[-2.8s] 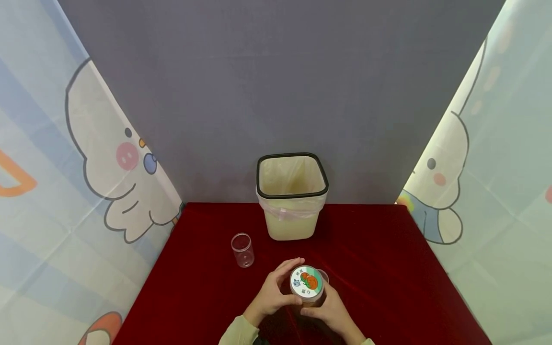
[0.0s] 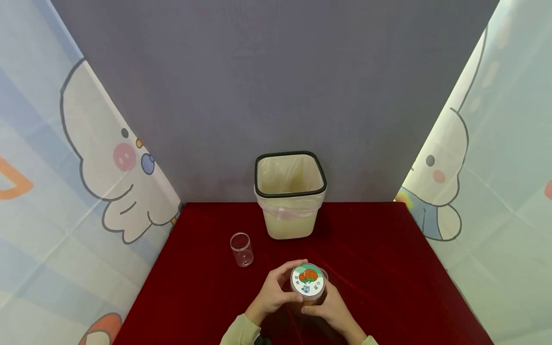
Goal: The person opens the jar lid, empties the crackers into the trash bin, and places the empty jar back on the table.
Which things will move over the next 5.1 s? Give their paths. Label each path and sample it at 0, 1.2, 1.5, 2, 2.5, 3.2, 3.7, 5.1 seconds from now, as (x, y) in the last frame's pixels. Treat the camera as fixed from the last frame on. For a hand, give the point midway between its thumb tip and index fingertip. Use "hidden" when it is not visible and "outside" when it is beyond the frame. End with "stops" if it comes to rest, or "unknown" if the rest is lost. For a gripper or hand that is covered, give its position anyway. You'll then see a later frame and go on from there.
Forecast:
clear plastic jar: (310, 295) (310, 290) (310, 296) (311, 295) (312, 291) (316, 285) (317, 283) (332, 279)
jar lid with orange fruit label: (308, 280) (308, 276) (308, 281) (309, 282) (309, 277) (299, 271) (288, 270) (277, 281)
bunch of yellow crackers: hidden hidden hidden hidden hidden (318, 284) (317, 282) (331, 276)
left hand: (303, 285) (302, 281) (303, 285) (307, 290) (309, 288) (299, 282) (285, 285) (277, 290)
right hand: (303, 296) (304, 291) (304, 297) (305, 298) (307, 292) (310, 290) (315, 289) (332, 284)

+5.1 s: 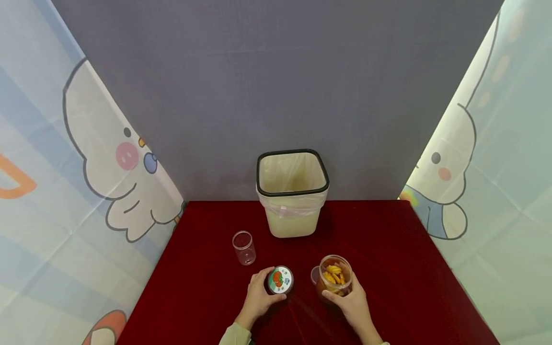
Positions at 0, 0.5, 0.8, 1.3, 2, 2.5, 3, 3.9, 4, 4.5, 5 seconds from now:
clear plastic jar: (335, 278) (337, 275) (339, 270) (349, 255) (362, 218) (363, 206) (357, 196) (345, 176) (343, 174) (335, 164) (330, 165)
bunch of yellow crackers: (334, 275) (337, 272) (339, 268) (349, 253) (362, 217) (363, 206) (356, 197) (346, 177) (344, 175) (340, 168) (335, 169)
left hand: (280, 289) (279, 289) (277, 284) (261, 278) (247, 279) (230, 263) (237, 248) stops
right hand: (334, 283) (336, 280) (340, 274) (352, 257) (363, 219) (364, 204) (358, 194) (347, 171) (344, 170) (336, 167) (333, 167)

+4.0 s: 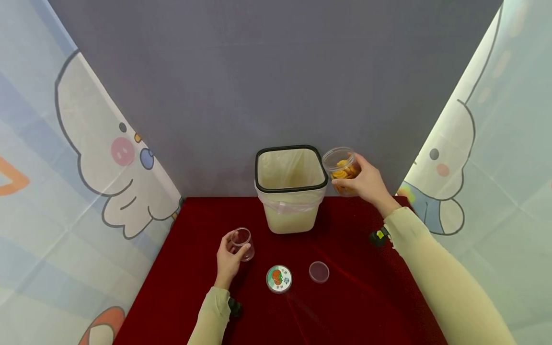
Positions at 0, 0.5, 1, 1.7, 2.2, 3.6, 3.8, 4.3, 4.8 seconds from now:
clear plastic jar: (342, 171) (334, 160) (329, 162) (327, 163) stops
bunch of yellow crackers: (343, 172) (339, 164) (334, 166) (332, 170) (326, 169) stops
right hand: (343, 166) (335, 163) (332, 164) (330, 165) stops

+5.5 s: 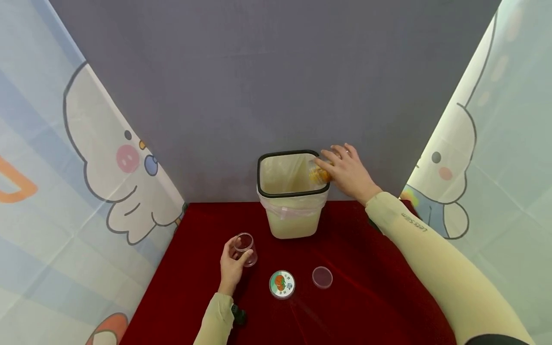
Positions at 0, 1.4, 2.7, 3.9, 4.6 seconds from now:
clear plastic jar: (321, 172) (320, 170) (328, 171) (347, 194) (362, 238)
right hand: (324, 170) (325, 169) (331, 172) (352, 198) (368, 242)

